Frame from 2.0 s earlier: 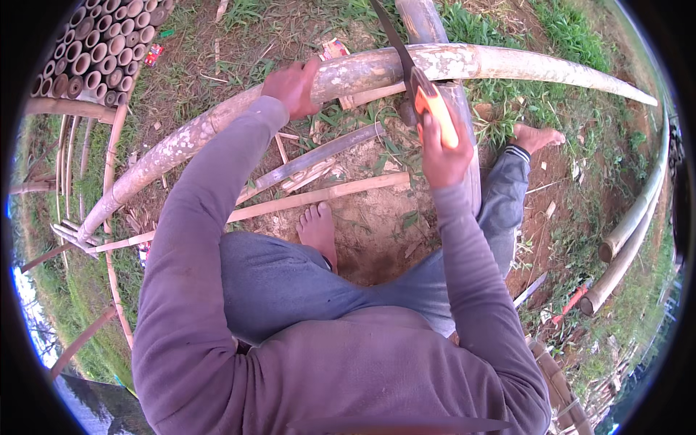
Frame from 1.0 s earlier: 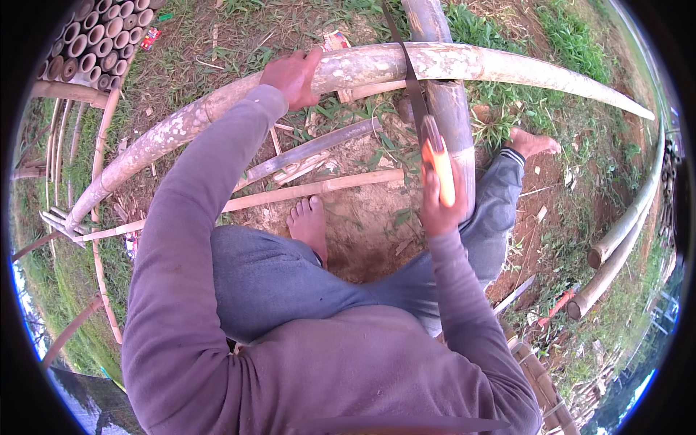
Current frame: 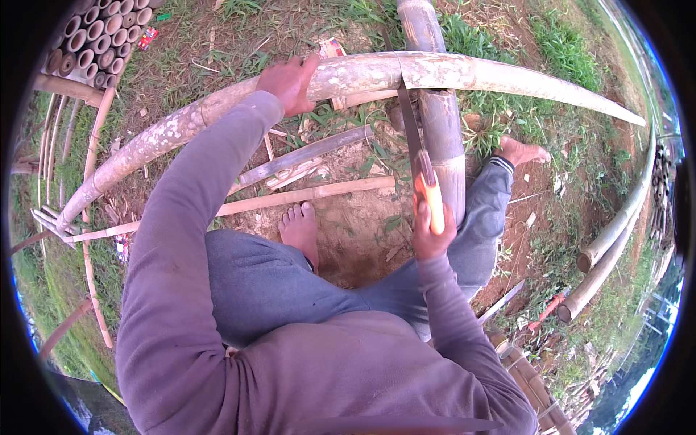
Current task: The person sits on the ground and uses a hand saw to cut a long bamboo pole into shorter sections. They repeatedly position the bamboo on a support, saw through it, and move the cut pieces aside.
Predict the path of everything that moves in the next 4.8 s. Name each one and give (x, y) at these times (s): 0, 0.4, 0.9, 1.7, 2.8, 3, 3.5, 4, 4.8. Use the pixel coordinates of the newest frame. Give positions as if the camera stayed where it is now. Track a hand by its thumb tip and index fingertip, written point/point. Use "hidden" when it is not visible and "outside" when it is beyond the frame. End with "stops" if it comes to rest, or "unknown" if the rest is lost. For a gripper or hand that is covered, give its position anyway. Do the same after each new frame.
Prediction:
hand saw with orange handle: (420, 158) (425, 192) (422, 179) (416, 81) (425, 154) (433, 179) (442, 213) (438, 218) (422, 100)
shorter mottled bamboo section: (201, 116) (198, 115) (201, 116) (203, 112) (204, 115) (217, 128) (198, 142) (214, 130) (226, 118)
long pale mottled bamboo pole: (538, 85) (536, 85) (535, 82) (547, 89) (536, 83) (537, 89) (553, 97) (541, 98) (535, 100)
left hand: (309, 102)/(312, 59) (307, 104)/(311, 61) (308, 105)/(309, 64) (313, 99)/(319, 56) (309, 109)/(315, 64) (308, 126)/(317, 74) (315, 126)/(307, 76) (311, 123)/(305, 78) (319, 117)/(315, 72)
right hand: (420, 202)/(425, 203) (426, 233)/(429, 231) (423, 231)/(427, 229) (424, 105)/(423, 115) (431, 208)/(434, 206) (437, 235)/(441, 233) (443, 267)/(450, 261) (436, 270)/(445, 269) (418, 143)/(426, 148)

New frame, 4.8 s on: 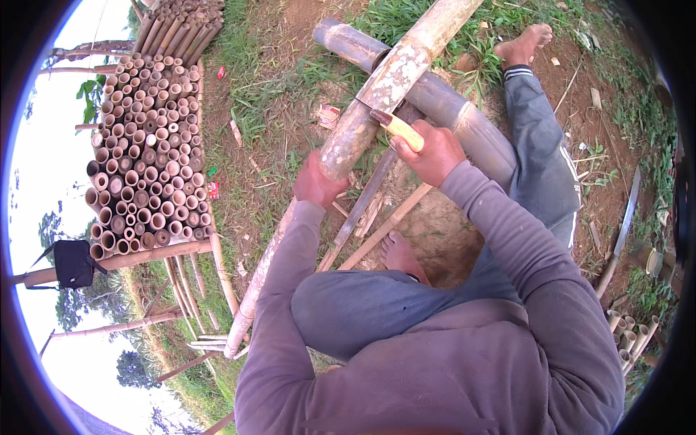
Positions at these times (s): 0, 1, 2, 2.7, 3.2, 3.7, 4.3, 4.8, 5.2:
hand saw with orange handle: (378, 115) (385, 114) (396, 126) (449, 170) (454, 176) (455, 185) (413, 221) stops
shorter mottled bamboo section: (286, 223) (287, 218) (286, 220) (288, 237) (283, 237) (270, 240) (280, 309) (259, 317) (239, 312)
long pale mottled bamboo pole: (451, 13) (418, 11) (380, 31) (342, 67) (357, 72) (379, 232) stops
left hand: (345, 178)/(317, 153) (349, 176)/(323, 151) (347, 179)/(320, 154) (354, 190)/(330, 162) (348, 189)/(328, 160) (331, 180)/(308, 152) (323, 256)/(291, 220) (250, 323)/(250, 302) (225, 346)/(224, 327)
right hand: (403, 147)/(418, 142) (403, 142)/(419, 137) (416, 156)/(431, 150) (480, 215)/(488, 207) (480, 221)/(486, 209) (476, 232)/(485, 215) (395, 140)/(390, 127) (390, 98)/(367, 56) outside

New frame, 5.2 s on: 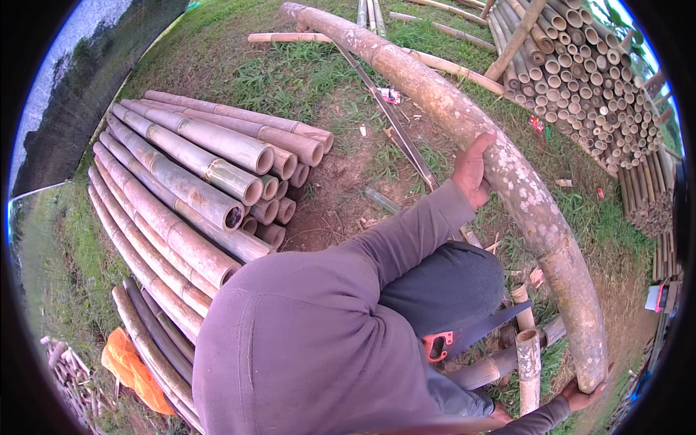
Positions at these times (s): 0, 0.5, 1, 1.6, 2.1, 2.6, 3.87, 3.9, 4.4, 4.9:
hand saw with orange handle: (470, 334) (470, 334) (477, 331) (484, 329) (460, 323) (473, 325) (473, 325) (473, 325) (451, 335) (445, 345)
shorter mottled bamboo section: (495, 158) (311, 114) (182, 210) hidden hidden hidden hidden hidden hidden hidden
long pale mottled bamboo pole: (530, 386) (530, 386) (530, 386) (530, 386) outside outside (553, 274) (547, 269) (519, 252) (527, 257)
long thin bamboo strip: (402, 136) (402, 136) (402, 136) (402, 136) (402, 136) (402, 136) (402, 136) (402, 136) (402, 136) (419, 199)
left hand: (487, 130)/(496, 135) (244, 77)/(266, 71) (168, 177)/(141, 186) (246, 69)/(230, 53) (518, 339)/(549, 334) (532, 313)/(563, 311) (455, 89)/(451, 96) (457, 93)/(447, 100) (477, 151)/(464, 155) (440, 247)/(448, 240)
right hand: (609, 384)/(611, 366) (612, 279)/(602, 248) (279, 258)/(283, 203) (474, 329)/(480, 329) (442, 337)/(444, 340) (476, 361)/(472, 357) (540, 285)/(529, 275) (536, 277)/(524, 269) (414, 341)/(423, 344) (404, 348)/(405, 360)

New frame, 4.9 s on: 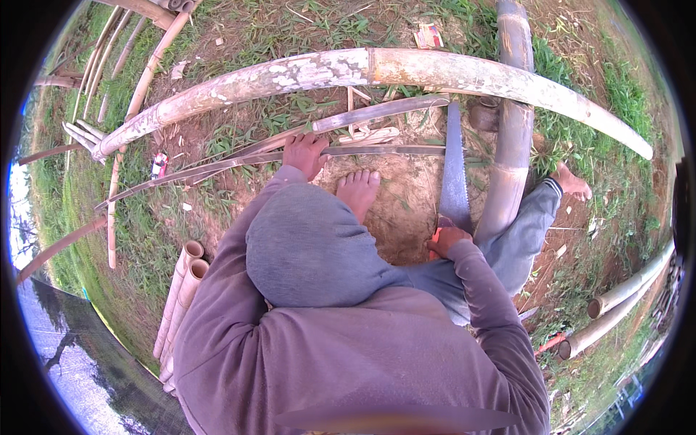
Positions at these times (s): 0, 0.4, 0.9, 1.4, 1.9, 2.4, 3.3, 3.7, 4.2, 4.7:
hand saw with orange handle: (452, 190) (441, 186) (435, 192) (435, 192) (435, 192) (435, 192) (435, 192) (423, 186) (413, 165) (459, 215)
long thin bamboo strip: (272, 157) (255, 149) (220, 171) (210, 176) (226, 137) (230, 131) (349, 71) (368, 75) (365, 69) (330, 72)
left hand: (327, 159)/(323, 146) (284, 146)/(286, 137) (298, 158)/(304, 147) (280, 163)/(273, 155) (299, 132)/(297, 123) (297, 123)/(294, 116) (294, 91)/(291, 72) (290, 92)/(289, 74) (286, 86)/(287, 68) (285, 87)/(286, 70)
right hand: (427, 244)/(443, 244) (430, 217)/(441, 212) (420, 160)/(431, 132) (451, 167)/(457, 141) (476, 154)/(482, 132) (473, 141)/(477, 121) (460, 91)/(469, 71) (424, 249)/(430, 238) (407, 231)/(411, 221) (473, 256)/(461, 259)

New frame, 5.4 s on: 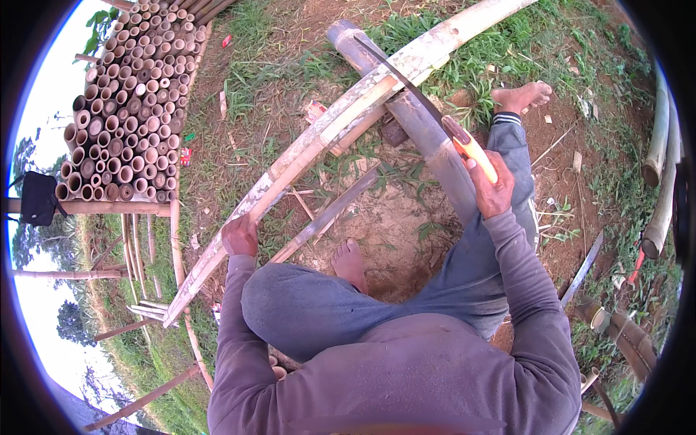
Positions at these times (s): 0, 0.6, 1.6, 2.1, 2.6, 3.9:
hand saw with orange handle: (440, 117) (448, 128) (420, 94) (412, 93) (382, 111) (431, 155)
long pale mottled bamboo pole: (294, 152) (294, 152) (294, 152) (256, 176) (233, 207) (239, 203)
long thin bamboo strip: (272, 192) (272, 197) (291, 256) (271, 260) stops
left hand: (253, 224)/(246, 213) (253, 228)/(246, 217) (286, 269)/(276, 252) (304, 186)/(288, 149) (299, 190)/(281, 162) (297, 191)/(283, 161)
right hand: (469, 161)/(473, 153) (480, 163)/(481, 163) (449, 126)/(453, 127) (450, 128)/(455, 111) (419, 154)/(425, 136) (467, 205)/(470, 183)

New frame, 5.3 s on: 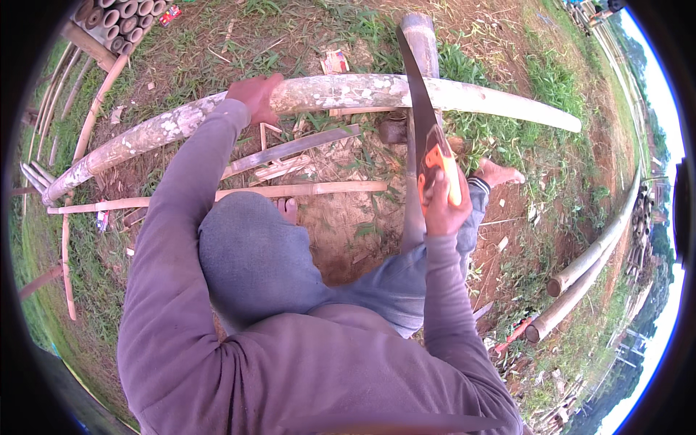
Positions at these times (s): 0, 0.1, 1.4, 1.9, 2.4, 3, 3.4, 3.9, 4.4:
hand saw with orange handle: (426, 125) (429, 177) (427, 134) (426, 95) (434, 175) (427, 144) (431, 200) (426, 178) (425, 147)
left hand: (268, 120)/(277, 80) (266, 122)/(275, 82) (273, 121)/(284, 81) (320, 116)/(324, 77) stops
right hand: (439, 173)/(446, 162) (438, 239)/(445, 223) (436, 182)/(444, 172) (441, 128)/(445, 128) (438, 225)/(443, 222) (434, 195)/(439, 196) (435, 250)/(434, 248) (427, 243)/(431, 239) (431, 204)/(433, 202)

